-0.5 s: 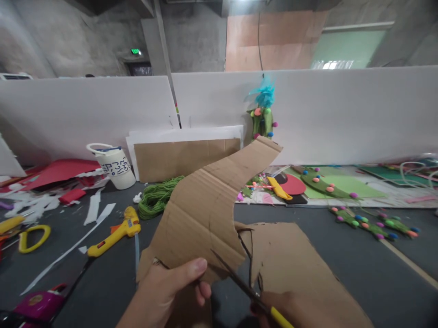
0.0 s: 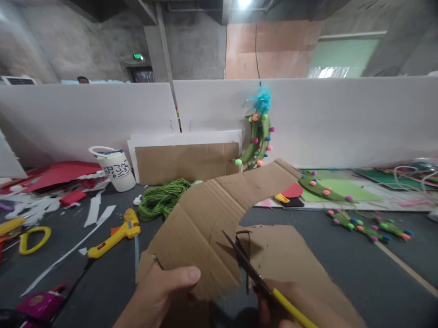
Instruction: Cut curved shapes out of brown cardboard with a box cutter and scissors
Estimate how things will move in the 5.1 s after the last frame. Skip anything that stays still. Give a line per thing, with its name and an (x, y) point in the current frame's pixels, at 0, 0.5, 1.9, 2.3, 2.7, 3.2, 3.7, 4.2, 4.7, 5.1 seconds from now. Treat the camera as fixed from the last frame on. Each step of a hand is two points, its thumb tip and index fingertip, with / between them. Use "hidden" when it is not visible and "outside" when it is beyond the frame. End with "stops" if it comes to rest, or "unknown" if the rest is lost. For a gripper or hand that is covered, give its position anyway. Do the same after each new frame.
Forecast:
curved brown cardboard cutout: (209, 221) (184, 207) hidden hidden (230, 265) (234, 274) (238, 282) (236, 289) (235, 303) (228, 301)
red and yellow handled scissors: hidden (266, 271) (300, 251) stops
yellow and black box cutter: (281, 198) (281, 198) (281, 198) (281, 198) (281, 198) (273, 185) (265, 221) (253, 247) (260, 248) (255, 265)
left hand: (198, 265)/(194, 235) (185, 243)/(178, 230) unknown

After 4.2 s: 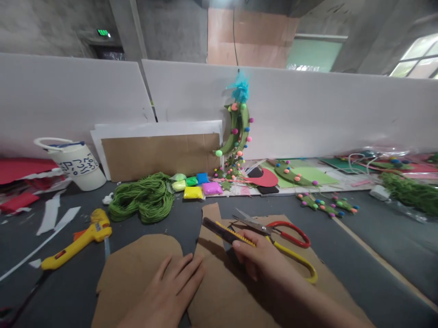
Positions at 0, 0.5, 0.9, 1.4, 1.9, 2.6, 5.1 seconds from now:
curved brown cardboard cutout: (216, 278) (214, 292) (207, 291) (211, 276) (209, 275) (208, 283) (204, 275)
yellow and black box cutter: (231, 236) (237, 235) (231, 251) (237, 241) (240, 245) (273, 249) (227, 286)
left hand: (191, 322)/(209, 268) outside/(204, 277) outside/(201, 288) (198, 313)/(210, 275) (191, 294)/(207, 273) (192, 311)/(205, 269) (184, 298)/(205, 275)
right hand: (231, 242)/(237, 251) (239, 237)/(234, 215) (228, 249)/(224, 257) (231, 234)/(231, 244) (232, 234)/(230, 250) (251, 230)/(230, 229) (217, 277)/(208, 277)

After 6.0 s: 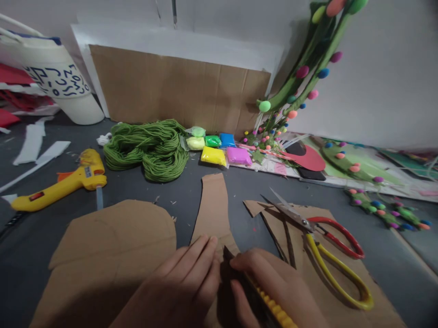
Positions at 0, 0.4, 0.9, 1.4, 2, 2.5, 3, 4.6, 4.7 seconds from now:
yellow and black box cutter: (266, 301) (267, 301) (270, 305) (264, 300) (273, 309) (266, 305) (268, 309) hidden (272, 312)
left hand: (211, 294)/(221, 258) (210, 292)/(220, 260) (198, 290)/(220, 260) (200, 290)/(220, 264) (195, 286)/(223, 259) (207, 298)/(222, 261) (196, 292)/(221, 262) (195, 288)/(221, 262) (207, 291)/(222, 263)
right hand: (244, 279)/(236, 278) (248, 283)/(238, 282) (246, 284)/(238, 278) (249, 284)/(237, 283) (252, 287)/(240, 288) (254, 289)/(241, 286) (257, 291)/(240, 291) unknown

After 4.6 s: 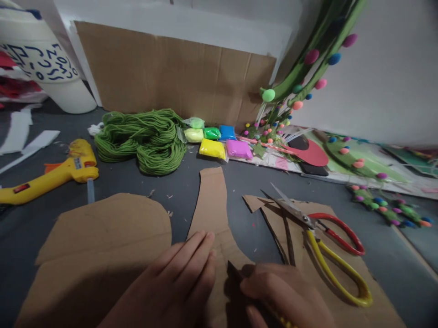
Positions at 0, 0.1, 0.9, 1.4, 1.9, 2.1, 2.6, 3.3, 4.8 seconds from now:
curved brown cardboard cutout: (218, 262) (218, 262) (218, 264) (229, 271) (227, 264) (226, 258) (223, 252) (223, 253) (224, 255)
yellow and black box cutter: hidden (270, 314) (329, 319) (389, 298) (339, 309) (347, 320) (310, 303) (289, 303) (297, 319)
left hand: (191, 286)/(218, 259) (203, 289)/(219, 259) (180, 301)/(215, 255) (195, 274)/(223, 245) (207, 300)/(232, 245) (202, 295)/(231, 261) (200, 276)/(226, 260) (214, 282)/(230, 261) (216, 283)/(231, 263)

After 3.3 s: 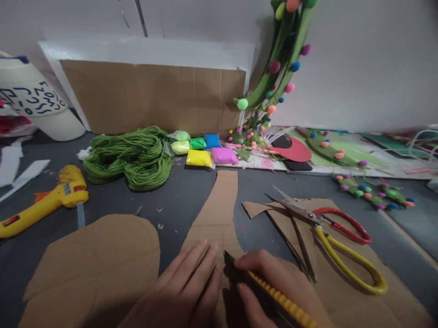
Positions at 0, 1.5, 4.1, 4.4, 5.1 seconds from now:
yellow and black box cutter: (275, 301) (281, 315) hidden hidden (281, 315)
left hand: (207, 291)/(223, 267) (208, 291)/(224, 269) (212, 296)/(226, 270) (213, 294)/(224, 269) (212, 299)/(225, 272)
right hand: (251, 280)/(241, 274) (254, 288)/(241, 286) unknown

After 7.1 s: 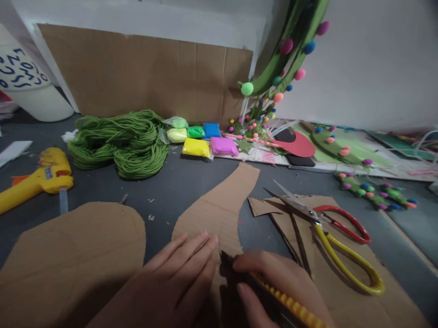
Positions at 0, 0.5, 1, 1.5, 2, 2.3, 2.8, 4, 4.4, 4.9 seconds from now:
yellow and black box cutter: (282, 303) (269, 317) (269, 324) (272, 318) (277, 316) (277, 318) (286, 319) outside outside outside
left hand: (193, 284)/(220, 258) (185, 287)/(221, 258) (186, 299)/(220, 257) (180, 300)/(220, 253) (180, 302)/(220, 256) (180, 303)/(220, 256) (181, 302)/(221, 257) (182, 309)/(221, 258) (185, 305)/(222, 258) (183, 303)/(221, 258)
right hand: (249, 283)/(238, 278) (248, 288)/(235, 292) (245, 288)/(235, 295) (247, 289)/(237, 296) (245, 290)/(240, 285) (241, 294)/(237, 290) (248, 287)/(241, 285) (249, 297)/(242, 308) (249, 298)/(235, 315) (246, 295)/(237, 300)

